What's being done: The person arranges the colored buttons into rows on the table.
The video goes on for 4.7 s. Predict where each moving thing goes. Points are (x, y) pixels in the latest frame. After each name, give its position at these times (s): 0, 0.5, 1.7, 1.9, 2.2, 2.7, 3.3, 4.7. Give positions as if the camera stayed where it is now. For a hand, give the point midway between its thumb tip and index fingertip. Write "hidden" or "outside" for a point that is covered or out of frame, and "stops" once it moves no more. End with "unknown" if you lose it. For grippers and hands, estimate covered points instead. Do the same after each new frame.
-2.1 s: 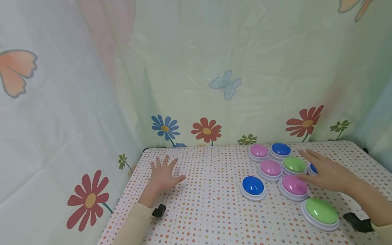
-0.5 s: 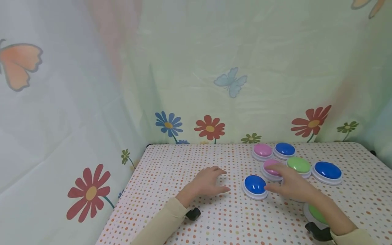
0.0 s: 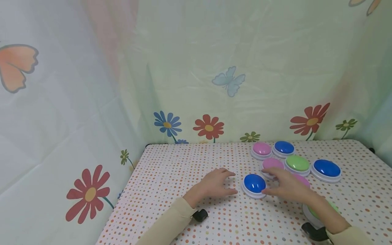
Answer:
blue dome button: (254, 185) (254, 185) (254, 184) (253, 183) (250, 180) (246, 172) (244, 161) (248, 158)
left hand: (245, 183) (252, 184) (258, 183) (257, 182) (254, 179) (251, 172) (249, 160) (253, 158)
right hand: (268, 181) (266, 185) (266, 185) (264, 184) (261, 181) (258, 173) (255, 160) (259, 159)

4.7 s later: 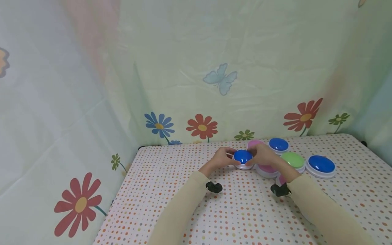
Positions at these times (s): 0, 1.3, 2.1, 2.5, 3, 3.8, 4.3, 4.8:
pink dome button: (283, 180) (283, 180) (283, 180) (283, 180) (283, 180) (294, 185) (293, 184) (279, 185)
left hand: (248, 157) (245, 154) (258, 162) (270, 170) (283, 177) (295, 183) (294, 181) (281, 181)
right hand: (254, 158) (263, 150) (301, 169) (305, 176) (305, 180) (304, 182) (304, 180) (289, 180)

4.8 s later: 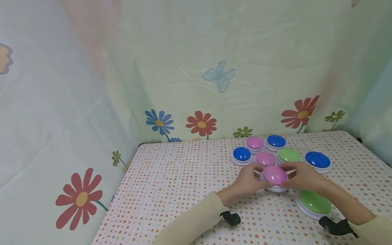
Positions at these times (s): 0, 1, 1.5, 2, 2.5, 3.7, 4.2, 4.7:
pink dome button: (274, 177) (236, 169) (222, 159) (218, 154) (219, 151) (220, 154) stops
left hand: (278, 177) (241, 169) (227, 160) (224, 154) (225, 151) (226, 154) stops
right hand: (286, 176) (247, 168) (233, 158) (230, 152) (230, 149) (231, 153) stops

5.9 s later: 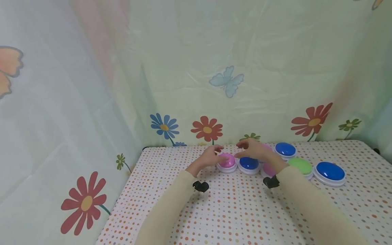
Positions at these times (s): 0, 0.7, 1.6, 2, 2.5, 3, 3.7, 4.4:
pink dome button: (266, 148) (266, 148) (263, 152) (263, 152) (262, 149) (252, 143) (227, 143) (209, 148)
left hand: (235, 153) (256, 141) (269, 151) (269, 152) (269, 149) (258, 143) (233, 143) (215, 147)
right hand: (244, 150) (273, 142) (275, 151) (273, 152) (273, 149) (261, 144) (237, 144) (219, 148)

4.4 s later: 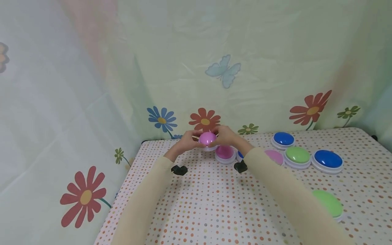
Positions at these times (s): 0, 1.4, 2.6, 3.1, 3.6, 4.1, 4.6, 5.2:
pink dome button: (208, 140) (202, 150) (203, 153) (203, 154) (205, 158) stops
left hand: (214, 140) (209, 148) (210, 152) (210, 153) (208, 142) (229, 140) (253, 146) (269, 154)
right hand: (218, 140) (213, 149) (215, 153) (215, 153) (230, 137) (262, 137) (279, 143) (284, 152)

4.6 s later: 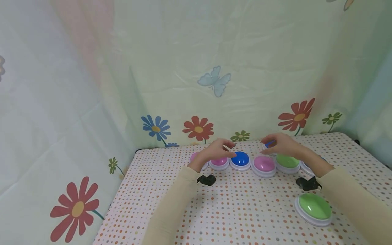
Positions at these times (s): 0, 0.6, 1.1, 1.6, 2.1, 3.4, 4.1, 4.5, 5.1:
pink dome button: (264, 165) (264, 165) (264, 165) (264, 165) (264, 161) (223, 153) (201, 153) (191, 153) (179, 154)
left hand: (245, 151) (261, 158) (266, 161) (268, 164) (268, 160) (229, 151) (208, 152) (199, 152) (186, 153)
right hand: (269, 147) (274, 156) (275, 159) (274, 164) (273, 159) (233, 152) (212, 152) (202, 152) (190, 152)

